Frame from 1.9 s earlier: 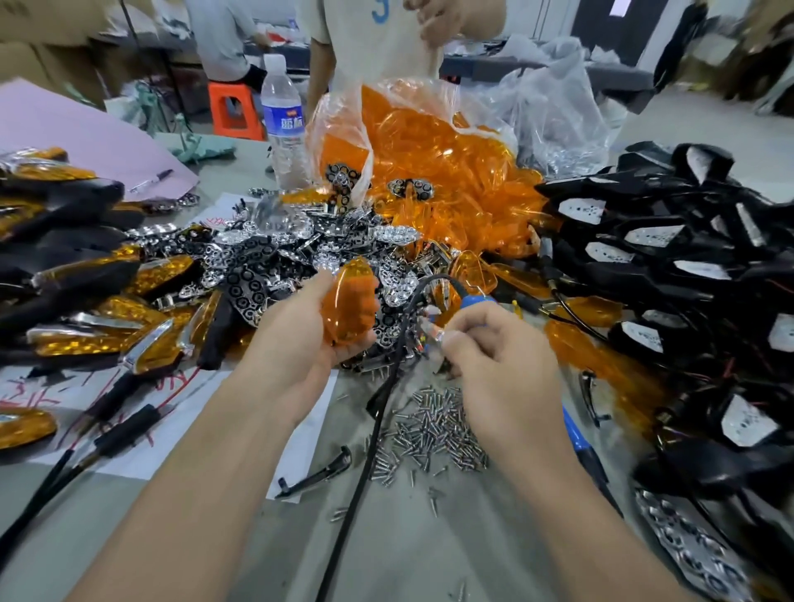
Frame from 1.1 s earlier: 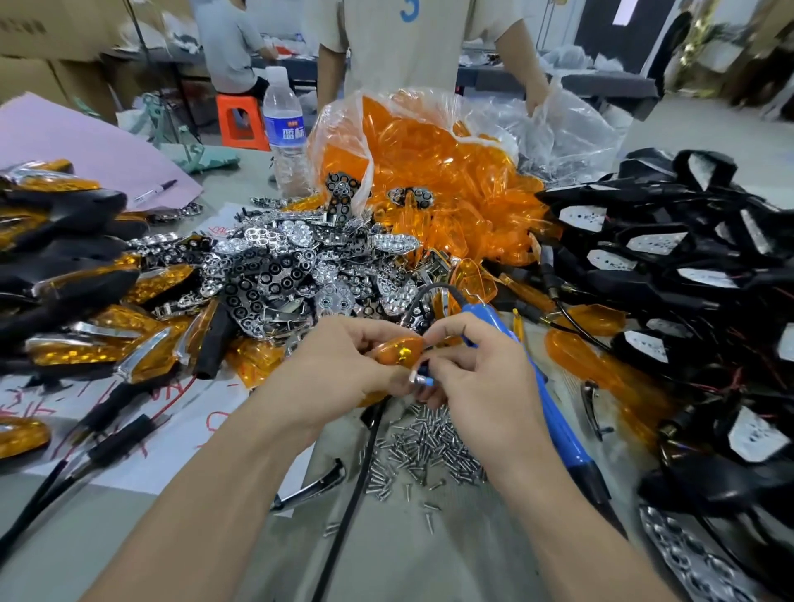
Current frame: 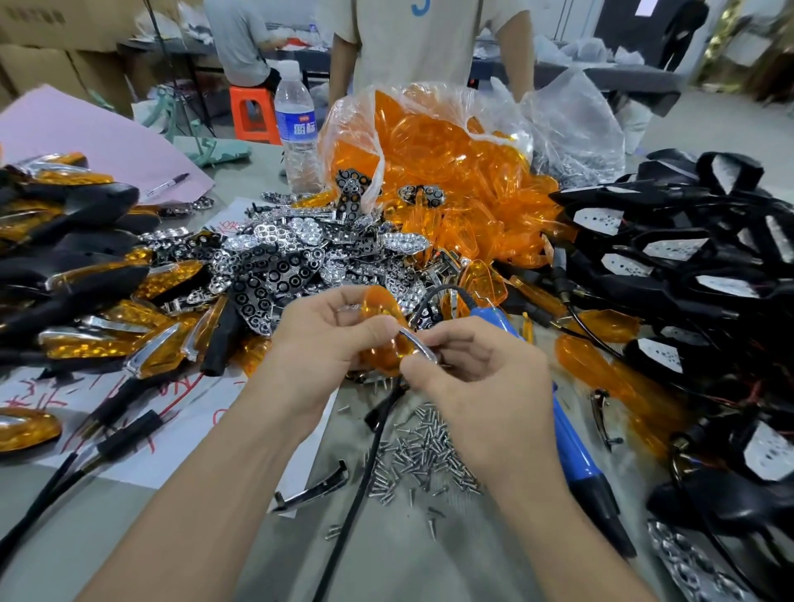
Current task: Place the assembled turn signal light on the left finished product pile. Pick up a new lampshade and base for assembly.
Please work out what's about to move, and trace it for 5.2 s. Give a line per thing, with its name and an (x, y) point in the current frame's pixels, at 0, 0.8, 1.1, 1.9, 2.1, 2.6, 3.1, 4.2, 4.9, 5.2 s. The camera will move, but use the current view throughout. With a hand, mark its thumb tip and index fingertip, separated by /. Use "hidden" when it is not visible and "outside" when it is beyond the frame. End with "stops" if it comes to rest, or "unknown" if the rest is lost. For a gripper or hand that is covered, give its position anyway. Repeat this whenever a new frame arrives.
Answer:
orange translucent lampshade: (382, 330) (396, 348) (379, 335) (397, 316) (394, 322) (430, 354) (446, 363) (452, 393) stops
chrome trim strip: (418, 345) (412, 342) (399, 350) (405, 331) (403, 337) (418, 353) (432, 367) (448, 390) stops
black lamp base with cable: hidden hidden hidden hidden hidden hidden hidden (366, 293) (396, 318) (378, 327)
left hand: (399, 328)/(390, 305) (393, 326)/(404, 328) (393, 322)/(395, 319) (395, 307)/(400, 300) (398, 310)/(396, 299) (447, 365)/(436, 332) (471, 382)/(449, 318) (385, 320)/(402, 288) (392, 298)/(408, 291) (383, 312)/(408, 301)
right hand: (411, 364)/(418, 341) (414, 363)/(415, 318) (390, 371)/(385, 319) (408, 354)/(397, 341) (398, 360)/(393, 346) (495, 339)/(475, 324) (621, 367)/(587, 347) (445, 338)/(435, 334) (383, 307)/(397, 345) (381, 279)/(386, 334)

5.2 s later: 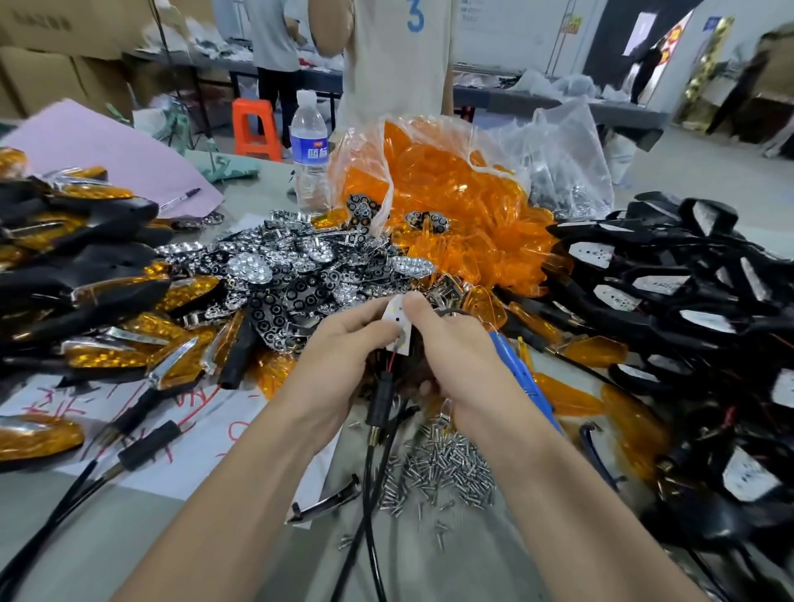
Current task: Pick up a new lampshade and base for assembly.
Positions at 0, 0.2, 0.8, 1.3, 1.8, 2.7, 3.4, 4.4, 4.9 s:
black lamp base with cable: (392, 344) (375, 338) (322, 333) (350, 346) (376, 362) (365, 355) (360, 375) (356, 368) (370, 386)
chrome perforated reflector: hidden hidden (363, 316) (408, 327) (407, 332) (427, 327) (384, 349) (389, 342) (380, 359)
left hand: (397, 330)/(421, 321) (371, 330)/(394, 315) (319, 302)/(336, 301) (362, 302)/(374, 315) (387, 329)/(392, 306) (371, 319)/(393, 312) (380, 319)/(395, 309) (372, 320)/(384, 313) (374, 316)/(397, 321)
right hand: (397, 299)/(398, 350) (415, 288)/(426, 344) (365, 325)/(360, 302) (434, 334)/(439, 311) (414, 347)/(430, 372) (417, 352)/(426, 364) (384, 367)/(385, 388) (389, 366)/(388, 362) (384, 370)/(397, 373)

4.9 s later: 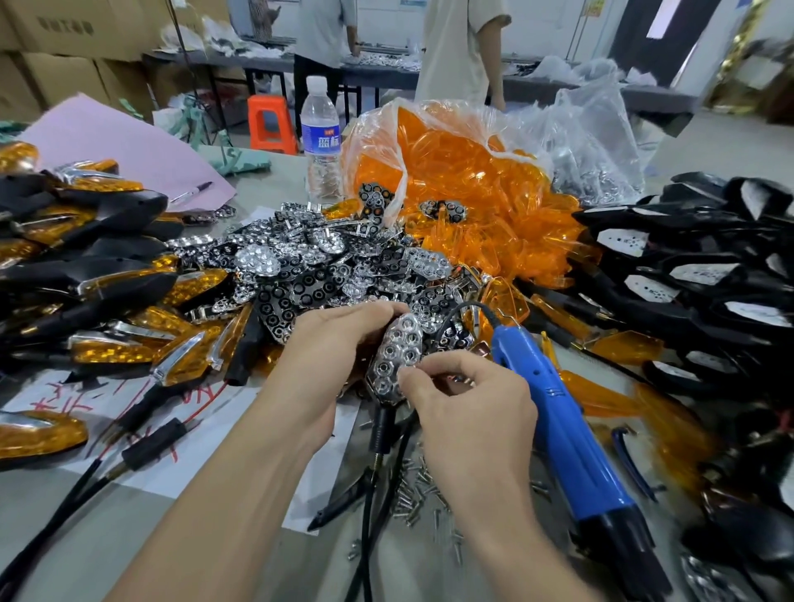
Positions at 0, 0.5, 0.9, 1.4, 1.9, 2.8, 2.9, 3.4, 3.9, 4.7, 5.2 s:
orange translucent lampshade: hidden hidden hidden hidden hidden (472, 396) (471, 380) (403, 356) (420, 351) (446, 340) (441, 344)
chrome trim strip: hidden hidden hidden hidden hidden (454, 400) (447, 378) (415, 367) (439, 360) (460, 350) (457, 354)
black lamp base with cable: (385, 385) (408, 375) (419, 376) (416, 381) (412, 372) (371, 381) (372, 387) (397, 399) (405, 391) (425, 383) (423, 390)
chrome perforated reflector: (396, 356) (411, 339) (419, 338) (412, 348) (405, 343) (375, 358) (376, 364) (381, 373) (393, 368) (412, 354) (409, 364)
left hand: (389, 310)/(414, 316) (410, 327)/(424, 295) (420, 351)/(433, 300) (416, 324)/(441, 310) (402, 309)/(422, 318) (386, 320)/(401, 319) (388, 325)/(403, 324) (401, 325)/(415, 318) (405, 321)/(420, 314) (405, 310)/(431, 308) (403, 323)/(424, 324)
right hand: (400, 368)/(414, 372) (412, 351)/(401, 336) (420, 357)/(420, 332) (414, 377)/(407, 338) (418, 345)/(410, 345) (481, 411)/(447, 382) (466, 395)/(445, 365) (406, 404)/(400, 350) (403, 395)/(418, 331) (424, 367)/(435, 329) (420, 377)/(436, 326)

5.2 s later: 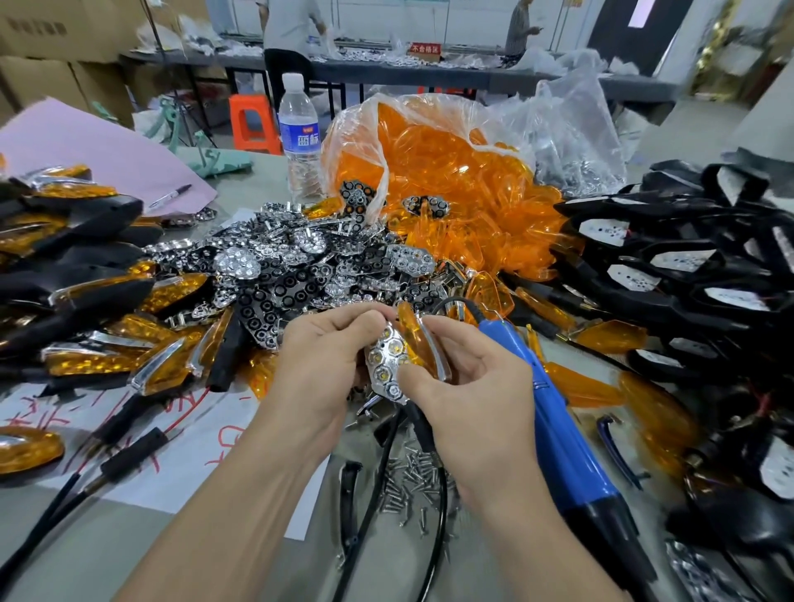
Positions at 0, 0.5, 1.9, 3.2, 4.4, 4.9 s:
orange translucent lampshade: (419, 340) (400, 339) (402, 343) (409, 337) (449, 314) (456, 318)
chrome trim strip: (435, 350) (420, 352) (417, 353) (418, 352) (466, 310) (458, 325)
black lamp base with cable: (402, 387) (378, 364) (405, 361) (433, 372) (429, 329) (440, 377)
chrome perforated reflector: (387, 362) (372, 353) hidden hidden hidden hidden
left hand: (380, 321)/(400, 322) (370, 320)/(391, 310) (392, 317)/(400, 303) (400, 329)/(405, 292) (460, 358)/(466, 298) (467, 358)/(477, 315)
right hand: (398, 375)/(413, 323) (377, 378)/(401, 309) (388, 378)/(393, 310) (417, 339)/(412, 302) (455, 329)/(427, 315) (459, 333)/(441, 317)

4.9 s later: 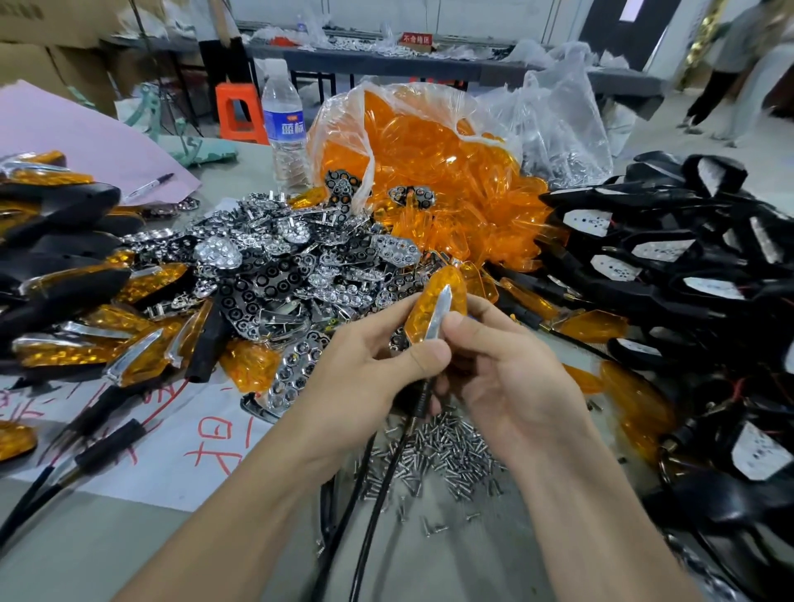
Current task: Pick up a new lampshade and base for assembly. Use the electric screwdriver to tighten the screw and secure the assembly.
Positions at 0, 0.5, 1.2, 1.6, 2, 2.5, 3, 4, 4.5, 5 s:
chrome trim strip: (438, 314) (414, 294) hidden hidden hidden hidden hidden hidden hidden hidden
black lamp base with cable: (421, 366) (441, 313) (374, 314) (364, 314) (392, 338) (407, 344) (412, 352) (322, 311) (313, 317) (306, 323)
blue electric screwdriver: (542, 435) (542, 435) (542, 435) (542, 435) hidden hidden hidden (533, 396) (530, 327) (535, 343)
left hand: (447, 347)/(457, 304) (406, 310)/(422, 292) (396, 348)/(398, 344) (384, 339)/(381, 357) (410, 371)/(399, 374) (427, 385)/(416, 383) (432, 390)/(424, 386) (334, 310)/(348, 323) unknown
right hand: (438, 322)/(422, 307) (454, 316)/(419, 299) (437, 418)/(415, 405) (415, 393)/(414, 406) (428, 334)/(425, 318) (424, 351)/(431, 335) (430, 324)/(439, 332) (486, 355)/(509, 359) (551, 295)/(516, 294) (521, 328)/(509, 320)

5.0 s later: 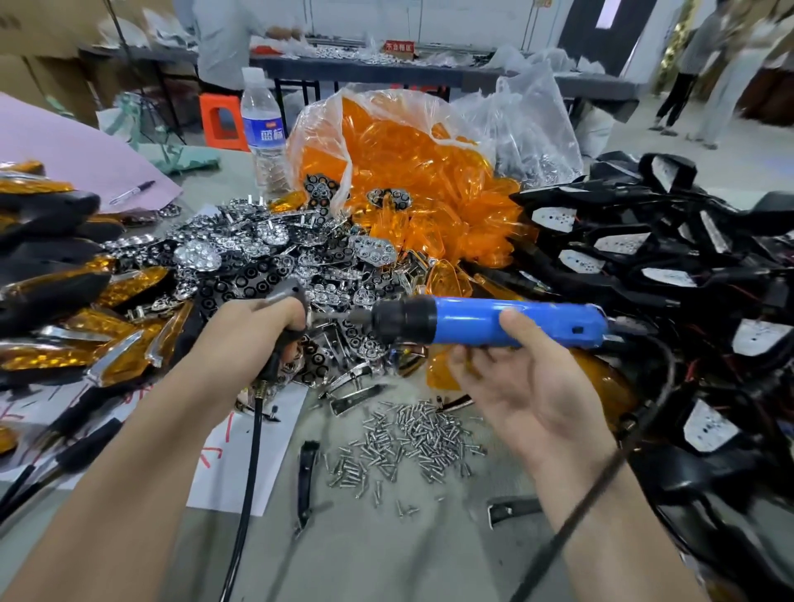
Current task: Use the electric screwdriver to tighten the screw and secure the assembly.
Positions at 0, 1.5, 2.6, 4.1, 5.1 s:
orange translucent lampshade: hidden hidden (296, 302) hidden (145, 264)
black lamp base with cable: (283, 317) (295, 311) (308, 314) (219, 266) (152, 288)
blue electric screwdriver: (490, 323) (506, 325) (512, 322) (475, 403) (468, 428)
left hand: (300, 325)/(298, 339) (318, 333)/(309, 332) (327, 340)/(309, 334) (245, 280)/(227, 260) (152, 290)/(126, 237)
right hand: (488, 315)/(478, 308) (494, 321)/(485, 287) (491, 317)/(489, 281) (480, 316)/(461, 345) (425, 322)/(442, 302)

